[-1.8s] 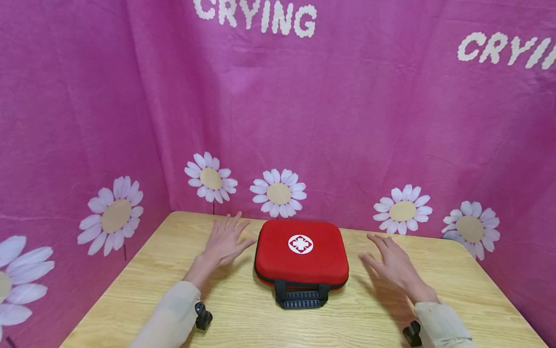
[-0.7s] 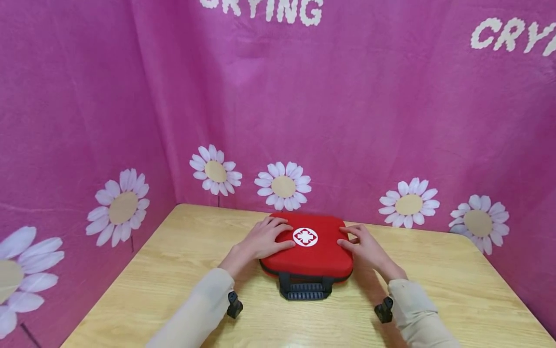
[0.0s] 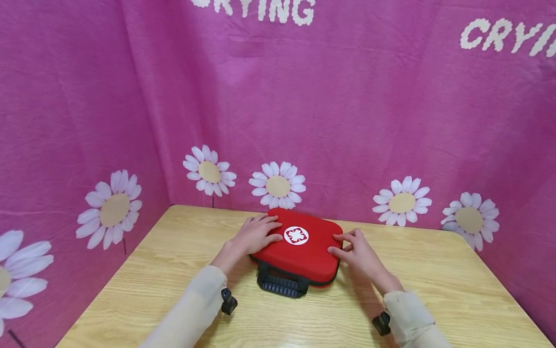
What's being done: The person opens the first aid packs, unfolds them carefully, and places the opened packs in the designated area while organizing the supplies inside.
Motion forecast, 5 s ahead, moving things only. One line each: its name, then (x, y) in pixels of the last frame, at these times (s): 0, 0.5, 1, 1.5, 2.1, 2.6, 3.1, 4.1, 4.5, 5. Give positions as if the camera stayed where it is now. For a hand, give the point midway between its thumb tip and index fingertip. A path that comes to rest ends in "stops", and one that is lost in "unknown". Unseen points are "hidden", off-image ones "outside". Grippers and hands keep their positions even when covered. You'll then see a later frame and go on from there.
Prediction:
left hand: (286, 229) (281, 225) (306, 235) (324, 243) stops
right hand: (333, 240) (329, 249) (335, 233) (334, 237) (339, 237) (348, 252) (344, 255) (345, 260) (337, 269) (331, 275)

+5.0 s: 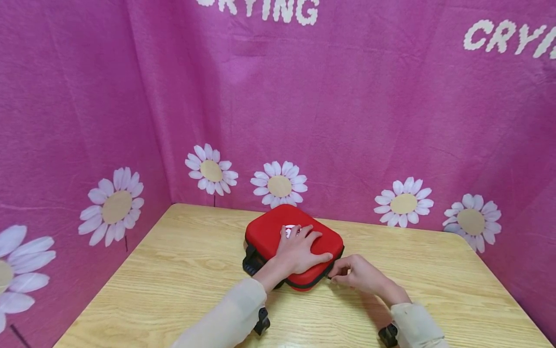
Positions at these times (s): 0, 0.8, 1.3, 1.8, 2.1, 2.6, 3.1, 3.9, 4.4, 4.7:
right hand: (332, 275) (328, 280) (322, 284) (324, 281) (331, 281) (344, 278) (353, 265) (353, 268) (345, 270) (344, 269)

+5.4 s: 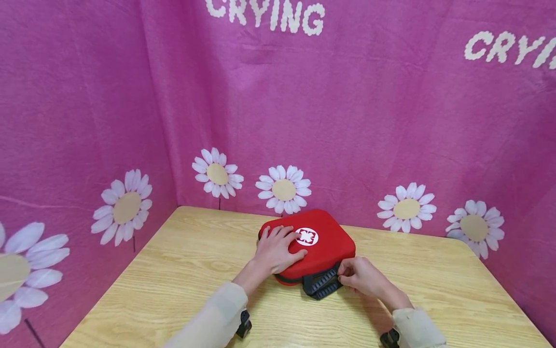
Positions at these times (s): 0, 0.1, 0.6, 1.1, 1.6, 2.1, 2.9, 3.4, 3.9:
right hand: (340, 274) (339, 275) (337, 276) (333, 278) (327, 278) (321, 281) (315, 282) (315, 283) (330, 280)

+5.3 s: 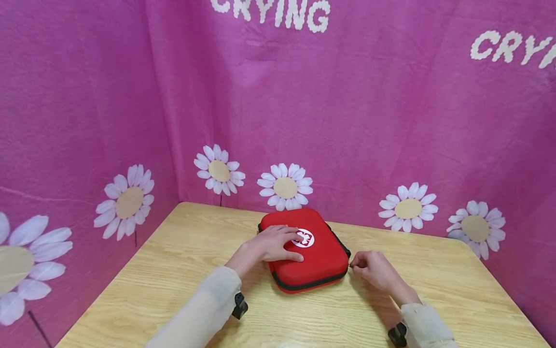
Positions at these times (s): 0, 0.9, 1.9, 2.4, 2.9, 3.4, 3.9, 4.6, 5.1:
right hand: (353, 264) (346, 280) (328, 288) (331, 287) (345, 279) (353, 267) (355, 263) (356, 265) (355, 269)

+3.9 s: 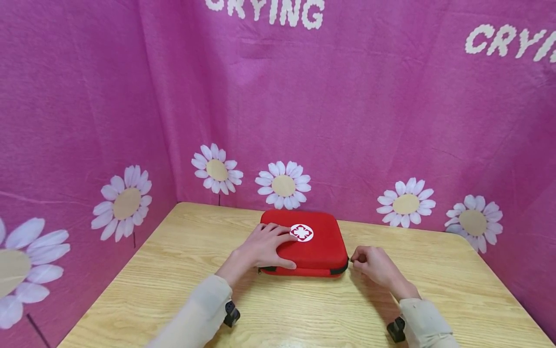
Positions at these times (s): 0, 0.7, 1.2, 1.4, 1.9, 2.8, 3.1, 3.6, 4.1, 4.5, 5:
left hand: (300, 249) (302, 247) (303, 247) (303, 247) (304, 246) (309, 243) (291, 229) (281, 234) (277, 238) (276, 231) (262, 236)
right hand: (354, 259) (354, 262) (354, 265) (353, 268) (342, 270) (329, 260) (326, 251) (330, 241) (328, 230) (325, 226) (308, 232)

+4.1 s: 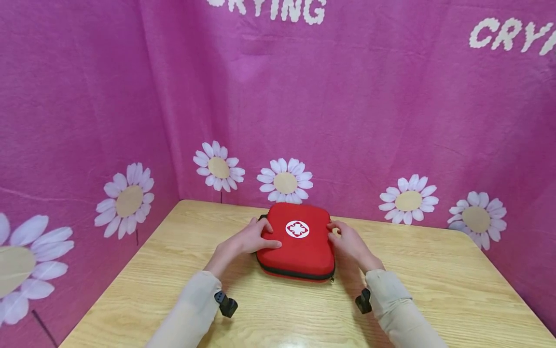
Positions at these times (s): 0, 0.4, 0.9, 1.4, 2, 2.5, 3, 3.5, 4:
red zippered first aid case: (297, 241) (296, 238) (296, 238) (295, 238) (296, 235) (296, 235) (296, 235) (296, 233) (299, 228)
left hand: (279, 236) (278, 228) (264, 233) (258, 250) (264, 245) (268, 249) (268, 248) (272, 242) (270, 239)
right hand: (330, 227) (327, 223) (310, 230) (275, 249) (269, 248) (269, 248) (269, 247) (270, 242) (290, 222)

